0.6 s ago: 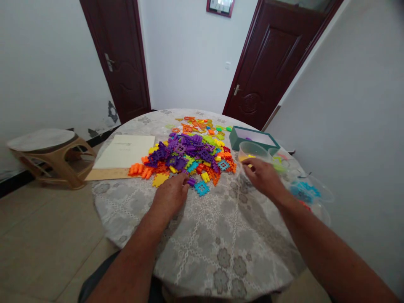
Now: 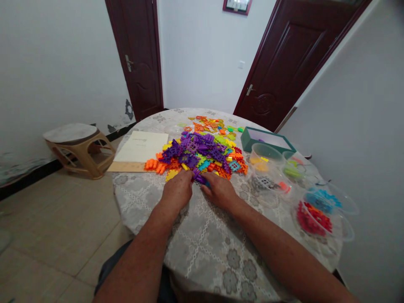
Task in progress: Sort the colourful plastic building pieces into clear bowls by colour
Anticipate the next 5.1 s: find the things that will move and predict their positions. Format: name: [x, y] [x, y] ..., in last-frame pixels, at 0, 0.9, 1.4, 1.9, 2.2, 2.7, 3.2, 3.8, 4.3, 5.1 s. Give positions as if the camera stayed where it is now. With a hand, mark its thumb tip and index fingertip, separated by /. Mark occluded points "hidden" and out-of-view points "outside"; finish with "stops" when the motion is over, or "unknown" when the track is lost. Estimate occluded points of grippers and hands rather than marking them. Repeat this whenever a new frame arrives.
purple ribbed piece: [201, 179] [217, 176] [233, 164] [235, 168] [265, 131] hidden hidden hidden hidden hidden
purple ribbed piece: [201, 179] [201, 179] [201, 179] [201, 179] [201, 179] [201, 179] [209, 181] [255, 139] hidden hidden
blue lattice square piece: [207, 184] [215, 198] [215, 198] [215, 198] [215, 198] [215, 198] [215, 198] [215, 198] [215, 199] [329, 191]
grey solid square piece: hidden [204, 194] [204, 197] [204, 197] [204, 197] [204, 197] [204, 197] [204, 197] [206, 196] [210, 179]
left hand: [190, 181]/[194, 179] [199, 199]/[204, 188] [200, 203]/[202, 197] [197, 183]/[198, 177] [193, 183]/[195, 176] [186, 180]/[190, 173] [189, 183]/[191, 176] [208, 206]/[207, 191] [206, 201]/[204, 192] [206, 172]/[213, 176]
right hand: [204, 188]/[200, 177] [219, 177]/[215, 175] [239, 166]/[234, 163] [239, 170]/[235, 167] [264, 138]/[263, 131] [217, 171]/[212, 169] [212, 186]/[211, 185] [250, 150]/[247, 146] [219, 200]/[212, 193] [337, 192]/[332, 190]

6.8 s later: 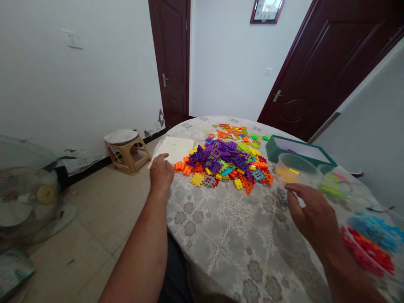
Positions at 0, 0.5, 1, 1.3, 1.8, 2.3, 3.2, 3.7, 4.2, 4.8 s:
yellow solid square piece: [198, 179] [198, 179] [212, 196] [216, 199] [225, 200] [226, 206] stops
purple lattice square piece: hidden hidden [210, 180] [219, 190] [233, 207] [229, 200] [246, 190] [244, 194] [244, 190] [242, 188]
orange ribbed piece: hidden hidden hidden hidden hidden [210, 195] [214, 207] stops
left hand: [167, 162]/[170, 155] [194, 165]/[190, 163] [208, 188]/[205, 177] [219, 199]/[218, 185] [227, 212]/[231, 191] [220, 202]/[212, 178] [208, 196]/[214, 190] [207, 189]/[208, 180] [213, 195]/[217, 188] [201, 186]/[207, 179]
right hand: [290, 195]/[285, 188] [235, 200]/[229, 197] [234, 200]/[230, 194] [233, 203]/[229, 194] [248, 194]/[241, 189] [231, 207]/[230, 197] [246, 193]/[243, 190] [243, 196]/[239, 190] [244, 193]/[240, 187] [244, 193]/[241, 185]

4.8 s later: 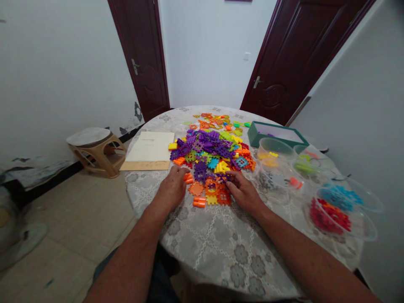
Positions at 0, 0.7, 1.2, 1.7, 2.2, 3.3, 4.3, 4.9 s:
purple lattice square piece: [226, 178] [225, 178] [224, 179] [212, 181] [201, 176] [268, 133] hidden hidden
left hand: [183, 182]/[190, 174] [209, 196]/[213, 182] [200, 185]/[199, 173] [183, 178]/[182, 169] [174, 181]/[175, 170] [178, 181]/[181, 172] [180, 185]/[183, 179] [179, 185]/[183, 180]
right hand: [228, 183]/[225, 175] [229, 182]/[226, 174] [229, 182]/[227, 178] [218, 184]/[217, 184] [208, 186]/[206, 179] [265, 122]/[269, 117] [204, 177]/[202, 170] [198, 171]/[201, 168]

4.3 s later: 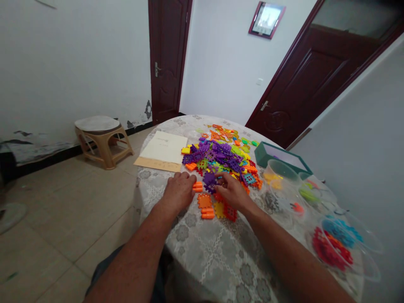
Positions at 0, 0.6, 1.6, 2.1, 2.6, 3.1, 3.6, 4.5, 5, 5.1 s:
purple solid square piece: [210, 181] [207, 178] [200, 177] [214, 184] [276, 148] [273, 153] stops
dark orange lattice square piece: [230, 213] [230, 213] [230, 213] [230, 213] [230, 213] [230, 213] [233, 212] [228, 199] [239, 194] [240, 193]
orange lattice square piece: [225, 194] [225, 194] [225, 194] [225, 194] [225, 194] [225, 194] [225, 194] [225, 194] [237, 194] [238, 194]
left hand: [191, 189]/[194, 184] [190, 190]/[194, 185] [187, 189]/[191, 185] [189, 191]/[193, 188] [195, 190]/[201, 186] [196, 186]/[203, 173] [197, 184]/[197, 174] [196, 184]/[197, 178] [199, 185]/[198, 182] [199, 185]/[198, 182]
right hand: [216, 186]/[214, 179] [209, 179]/[211, 176] [204, 180]/[201, 177] [219, 185]/[216, 184] [282, 145]/[284, 141] [243, 197]/[237, 190] [233, 219]/[234, 211] [228, 204]/[227, 187] [239, 193]/[235, 190] [239, 193]/[235, 191]

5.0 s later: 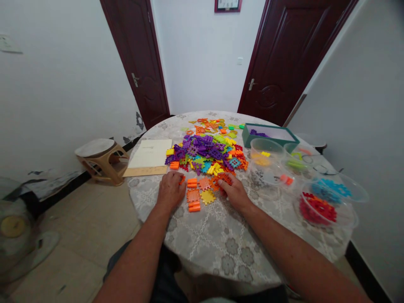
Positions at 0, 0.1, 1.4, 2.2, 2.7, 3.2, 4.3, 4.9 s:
dark orange lattice square piece: [222, 180] [222, 180] [221, 181] [234, 169] [336, 182] [334, 194] hidden hidden
orange lattice square piece: [218, 181] [218, 181] [218, 181] [230, 169] [330, 183] [327, 196] hidden hidden
orange open frame piece: [182, 180] [182, 179] [180, 178] [178, 178] [183, 169] [187, 159] [199, 170] [216, 189]
left hand: [184, 181]/[184, 178] [184, 181]/[184, 178] [182, 182]/[181, 171] [180, 178]/[175, 171] [184, 173]/[177, 163] [188, 163]/[179, 152] [199, 181]/[200, 161] [188, 209]/[191, 193]
right hand: [218, 180]/[218, 177] [218, 180]/[218, 179] [224, 185]/[223, 180] [236, 174]/[233, 164] [336, 184]/[340, 176] [335, 195]/[336, 190] [254, 176]/[252, 173] [222, 189]/[218, 184]

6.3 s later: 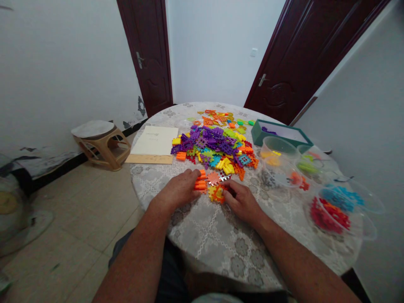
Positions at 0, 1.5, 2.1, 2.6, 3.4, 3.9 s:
orange ribbed piece: [200, 185] [222, 186] [221, 186] [220, 183] [214, 186] [241, 171]
orange solid square piece: [199, 189] [219, 188] [222, 190] [222, 186] [217, 189] [243, 175]
orange open frame piece: [218, 193] [218, 186] [220, 191] [220, 185] [219, 188] [248, 175]
left hand: [198, 192]/[200, 181] [219, 196]/[222, 184] [202, 177]/[200, 171] [208, 190]/[204, 180] [211, 192]/[208, 182] [210, 187]/[209, 175]
right hand: [225, 192]/[220, 189] [223, 186]/[218, 185] [222, 191]/[218, 185] [223, 187]/[221, 175] [218, 192]/[215, 181] [246, 177]/[244, 163]

